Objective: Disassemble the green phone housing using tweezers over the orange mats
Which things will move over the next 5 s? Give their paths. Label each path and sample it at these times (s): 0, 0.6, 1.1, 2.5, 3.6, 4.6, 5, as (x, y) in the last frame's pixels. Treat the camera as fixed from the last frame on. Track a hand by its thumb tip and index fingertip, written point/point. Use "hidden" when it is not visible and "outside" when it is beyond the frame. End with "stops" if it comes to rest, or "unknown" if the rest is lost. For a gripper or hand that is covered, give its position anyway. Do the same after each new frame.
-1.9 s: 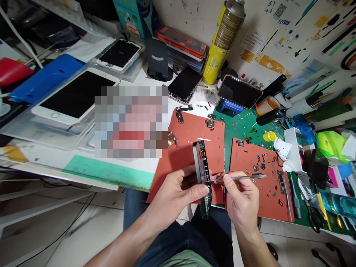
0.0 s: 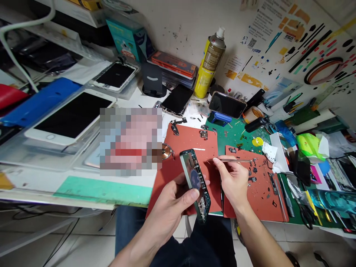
green phone housing: (196, 184) (196, 185) (196, 187) (194, 198) (200, 191) (206, 193) (206, 193)
metal tweezers: (229, 160) (232, 160) (230, 161) (233, 170) (244, 181) (237, 183) (237, 183)
left hand: (201, 187)/(202, 184) (201, 186)/(204, 177) (200, 187)/(203, 177) (191, 198)/(193, 185) (206, 198)/(204, 187) (223, 210)/(212, 181) (222, 209)/(212, 181)
right hand: (215, 158)/(214, 162) (216, 158)/(213, 162) (216, 160)/(214, 164) (222, 169)/(219, 173) (228, 180)/(225, 182) (220, 184)/(216, 187) (219, 185)/(215, 188)

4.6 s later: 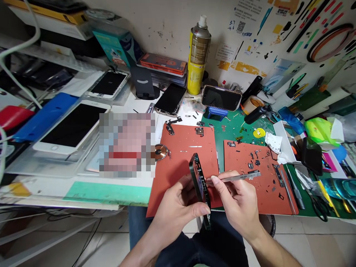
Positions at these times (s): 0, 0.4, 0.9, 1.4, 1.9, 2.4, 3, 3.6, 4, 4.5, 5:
green phone housing: (200, 190) (201, 190) (198, 189) (193, 191) (194, 191) (195, 189) (196, 189) (196, 190) (197, 190) (197, 190) (187, 199)
metal tweezers: (234, 178) (233, 178) (239, 181) (233, 180) (234, 181) (233, 179) (234, 180) (239, 188) (238, 199) (238, 195) (229, 173)
left hand: (215, 206)/(207, 177) (215, 205)/(208, 177) (208, 202)/(205, 180) (195, 194)/(202, 189) (197, 196)/(199, 193) (198, 198)/(199, 191) (199, 200)/(202, 180) (199, 197)/(201, 183) (201, 196)/(203, 182) (200, 197)/(203, 179) (179, 208)/(197, 182)
right hand: (216, 180)/(212, 183) (215, 181)/(211, 184) (218, 182)/(217, 182) (222, 180)/(221, 181) (222, 182)/(221, 181) (220, 180)/(219, 180) (219, 180)/(219, 179) (219, 187)/(218, 187) (215, 196)/(212, 191) (215, 193)/(212, 190) (224, 172)/(222, 175)

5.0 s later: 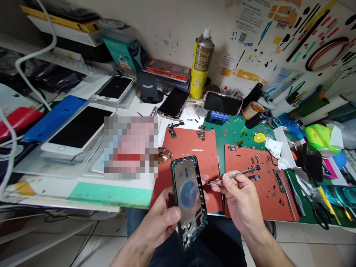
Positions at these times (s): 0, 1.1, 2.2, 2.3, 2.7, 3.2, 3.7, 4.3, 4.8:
green phone housing: (189, 202) (173, 197) (159, 219) (160, 218) (162, 217) (173, 214) (177, 212) (182, 213) (181, 202)
metal tweezers: (230, 177) (245, 186) (215, 183) (214, 183) (214, 186) (222, 215) (224, 172) (224, 172) (233, 173)
left hand: (181, 211)/(199, 186) (157, 200)/(187, 170) (152, 235)/(180, 198) (154, 233)/(180, 200) (154, 234)/(178, 202) (167, 234)/(188, 184) (171, 227)/(191, 212) (176, 230)/(198, 202) (179, 212)/(193, 190)
right hand: (225, 176)/(223, 179) (228, 185)/(227, 183) (198, 181)/(198, 185) (198, 181)/(198, 185) (199, 185)/(198, 187) (203, 201)/(192, 191) (212, 174)/(213, 175) (212, 175)/(213, 178) (218, 177)/(219, 177)

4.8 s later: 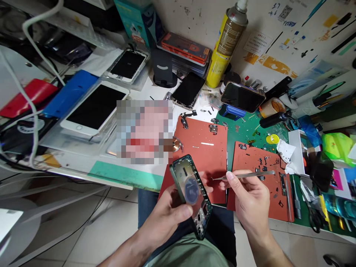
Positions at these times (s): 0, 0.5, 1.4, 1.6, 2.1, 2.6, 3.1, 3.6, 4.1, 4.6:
green phone housing: (192, 195) (198, 188) (200, 188) (201, 188) (202, 189) (199, 188) (196, 188) (197, 188) (193, 200) (194, 196)
metal tweezers: (244, 175) (240, 193) (238, 195) (238, 195) (236, 197) (238, 189) (238, 193) (236, 188) (228, 174) (238, 177)
left hand: (191, 205)/(202, 184) (210, 202)/(207, 188) (214, 205)/(208, 184) (214, 204)/(208, 184) (219, 210)/(207, 188) (213, 206)/(206, 191) (206, 203)/(206, 183) (210, 207)/(205, 191) (188, 229)/(204, 177) (195, 222)/(206, 184)
right hand: (228, 176)/(229, 176) (218, 187)/(216, 185) (217, 189)/(213, 186) (216, 190)/(213, 186) (215, 191)/(211, 187) (217, 186)/(214, 186) (217, 188)/(216, 186) (216, 184)/(216, 185) (221, 171)/(221, 175) (223, 176)/(224, 176)

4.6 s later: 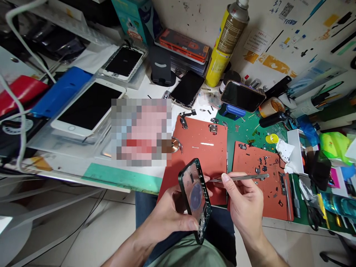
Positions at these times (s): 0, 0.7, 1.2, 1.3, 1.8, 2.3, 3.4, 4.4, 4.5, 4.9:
green phone housing: (195, 199) (195, 194) (199, 191) (200, 191) (201, 191) (201, 191) (201, 192) (198, 190) stops
metal tweezers: (239, 178) (242, 183) (243, 195) (243, 195) (242, 196) (242, 195) (240, 193) (236, 183) stops
left hand: (197, 227)/(206, 186) (199, 218)/(207, 184) (212, 212)/(209, 186) (212, 211)/(209, 183) (218, 213)/(207, 190) (218, 215)/(207, 190) (218, 214)/(207, 190) (204, 202)/(200, 201) (204, 203)/(200, 201) (207, 203)/(198, 206)
right hand: (224, 177)/(225, 177) (225, 179)/(226, 180) (220, 188)/(220, 188) (220, 188)/(219, 189) (219, 189)/(217, 188) (219, 189)/(217, 188) (218, 189)/(216, 188) (223, 183)/(223, 182) stops

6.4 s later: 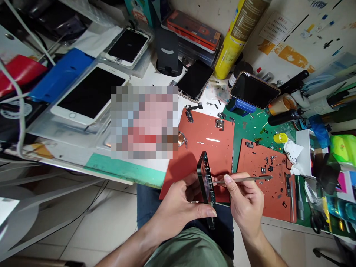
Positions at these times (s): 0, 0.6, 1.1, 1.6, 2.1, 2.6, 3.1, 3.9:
green phone housing: (206, 189) (205, 189) (205, 188) (204, 187) (198, 213) (215, 218) (193, 204) (200, 187)
metal tweezers: (243, 179) (248, 185) (247, 184) (251, 185) (267, 175) (272, 207) (268, 231) (254, 176)
left hand: (221, 211)/(213, 197) (219, 208)/(213, 200) (218, 207)/(209, 202) (213, 205)/(210, 195) (188, 198)/(212, 210) (211, 242)/(208, 180) (182, 213)/(192, 169) (192, 182)/(195, 173)
right hand: (228, 179)/(227, 180) (229, 184)/(231, 181) (228, 182)/(229, 180) (236, 184)/(236, 182) (259, 182)/(244, 177) (259, 216)/(251, 222) (288, 208)/(261, 209) (237, 169)/(237, 164)

